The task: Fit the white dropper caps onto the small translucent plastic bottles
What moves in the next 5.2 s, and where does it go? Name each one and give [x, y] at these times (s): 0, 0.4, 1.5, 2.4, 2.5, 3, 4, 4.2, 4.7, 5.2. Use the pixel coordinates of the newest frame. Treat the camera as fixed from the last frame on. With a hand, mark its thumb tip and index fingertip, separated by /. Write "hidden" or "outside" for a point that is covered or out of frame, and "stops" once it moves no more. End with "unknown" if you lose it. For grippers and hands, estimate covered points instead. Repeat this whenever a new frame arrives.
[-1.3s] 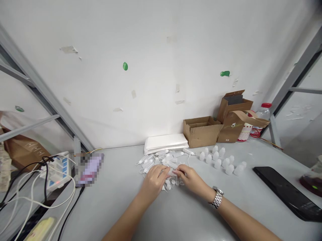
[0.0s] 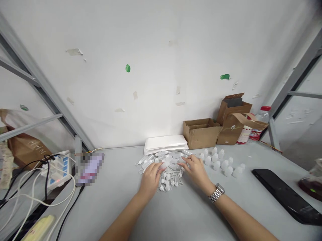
small translucent plastic bottle: [172, 165] [174, 173] [171, 172] [198, 158] stops
small translucent plastic bottle: hidden hidden hidden hidden hidden [153, 164] [172, 170] [173, 167] [177, 165] [170, 172]
left hand: [162, 169]/[164, 163] [173, 178]/[173, 176] [170, 175]/[168, 165] [152, 167]/[149, 167] [152, 167]/[149, 167] [153, 163]/[152, 163] [167, 169]/[165, 179] [167, 167]/[165, 176] [165, 168]/[164, 176] [170, 173]/[169, 177]
right hand: [181, 162]/[180, 159] [180, 162]/[176, 168] [177, 167]/[174, 169] [195, 153]/[196, 153] [192, 154]/[192, 152] [180, 166]/[177, 163] [179, 164]/[178, 168] [180, 163]/[179, 168] [183, 160]/[182, 165] [177, 164]/[179, 175]

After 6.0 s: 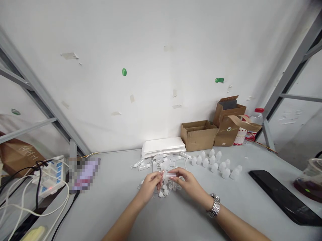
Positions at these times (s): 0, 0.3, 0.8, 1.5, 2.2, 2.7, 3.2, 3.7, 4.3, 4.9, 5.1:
small translucent plastic bottle: [170, 175] [169, 177] [175, 168] [177, 171] [201, 153] [190, 163] [192, 167] stops
small translucent plastic bottle: hidden hidden hidden hidden hidden [152, 185] [155, 176] [167, 177] [167, 173] [169, 170] [167, 176]
left hand: [165, 171]/[162, 185] [165, 172]/[160, 186] [164, 173]/[161, 177] [164, 178]/[165, 187] [165, 179]/[166, 173] [154, 193]/[150, 182] [154, 177]/[152, 175] [168, 179]/[167, 175] [159, 171]/[163, 178] [155, 169]/[159, 173] [164, 177]/[166, 173]
right hand: [171, 175]/[168, 173] [172, 179]/[166, 173] [180, 170]/[176, 165] [184, 168]/[179, 172] [197, 152]/[197, 149] [191, 165]/[190, 161] [189, 159]/[191, 156] [174, 175]/[170, 174] [175, 169]/[173, 173] [177, 167]/[176, 172] [173, 172]/[172, 173]

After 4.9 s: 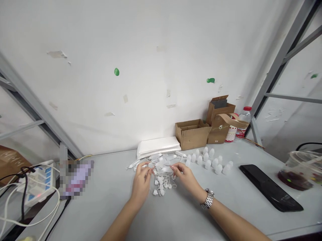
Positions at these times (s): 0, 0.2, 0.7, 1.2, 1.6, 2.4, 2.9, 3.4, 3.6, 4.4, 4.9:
small translucent plastic bottle: [164, 169] [163, 175] [163, 176] [163, 175] [164, 171] [167, 170] [177, 182] [208, 173] [205, 170] [196, 167] [195, 167]
small translucent plastic bottle: hidden hidden hidden hidden hidden hidden hidden hidden hidden [144, 172] [161, 176]
left hand: [151, 169]/[154, 172] [160, 177]/[161, 173] [161, 176]/[164, 183] [158, 176]/[160, 181] [159, 176]/[161, 178] [162, 177]/[163, 173] [161, 182]/[162, 189] [156, 174]/[157, 179] [155, 173]/[155, 177] [141, 175]/[140, 175] [160, 178]/[159, 174]
right hand: [173, 166]/[172, 170] [169, 171]/[168, 172] [169, 175]/[167, 175] [169, 176]/[166, 173] [169, 173]/[165, 168] [172, 172]/[169, 168] [187, 181]/[175, 180] [212, 177]/[207, 171] [205, 173]/[205, 170] [193, 170]/[194, 165] [164, 169]/[163, 174]

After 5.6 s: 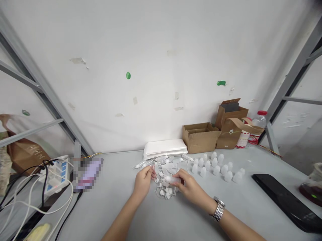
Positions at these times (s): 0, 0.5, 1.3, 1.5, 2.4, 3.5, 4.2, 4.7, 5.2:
small translucent plastic bottle: [174, 179] [171, 181] [171, 179] [171, 180] [172, 180] [171, 179] [177, 183] [195, 189] [215, 194]
left hand: [156, 167]/[158, 177] [166, 180]/[169, 180] [164, 176]/[167, 181] [164, 176]/[167, 181] [164, 175]/[166, 184] [172, 186]/[170, 169] [163, 176]/[168, 185] [153, 165]/[159, 172] [161, 173]/[160, 167]
right hand: [172, 181]/[173, 183] [173, 178]/[174, 187] [174, 179]/[171, 178] [174, 177]/[170, 180] [177, 179]/[172, 179] [177, 184]/[173, 178] [177, 186]/[178, 185] unknown

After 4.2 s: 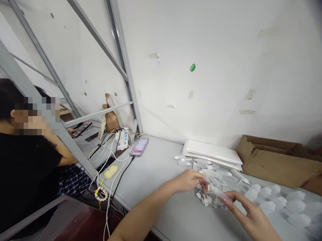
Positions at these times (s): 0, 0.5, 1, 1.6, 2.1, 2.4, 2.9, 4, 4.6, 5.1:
small translucent plastic bottle: [221, 196] [249, 218] outside [294, 230] [286, 220] stops
small translucent plastic bottle: hidden hidden hidden hidden [180, 160] [183, 164] [209, 178] [208, 179] [218, 191] [215, 191]
left hand: [207, 180]/[210, 191] [196, 163]/[201, 174] [203, 175]/[201, 169] [200, 172]/[197, 164] [183, 160]/[179, 154] [186, 166]/[181, 160] [207, 181]/[205, 169] [205, 184]/[204, 179] [224, 192]/[217, 197] [217, 187]/[212, 195]

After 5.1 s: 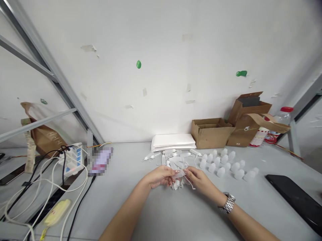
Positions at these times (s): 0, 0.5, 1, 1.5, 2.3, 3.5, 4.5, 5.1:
small translucent plastic bottle: [179, 174] [179, 173] [177, 174] [174, 172] [180, 169] [182, 169] [233, 177] [230, 179]
white dropper cap: [186, 171] [185, 171] [185, 173] [190, 166] [188, 166] hidden hidden hidden
left hand: [179, 171]/[177, 179] [180, 168]/[177, 176] [176, 169]/[179, 176] [173, 166]/[175, 171] [178, 167]/[177, 174] [183, 171]/[178, 171] [153, 157]/[149, 154] [151, 156]/[149, 154]
right hand: [184, 169]/[187, 180] [185, 169]/[188, 178] [186, 174]/[183, 175] [191, 166]/[187, 168] [188, 164]/[188, 176] [187, 167]/[183, 164] [233, 177]/[232, 173] [186, 164]/[183, 158]

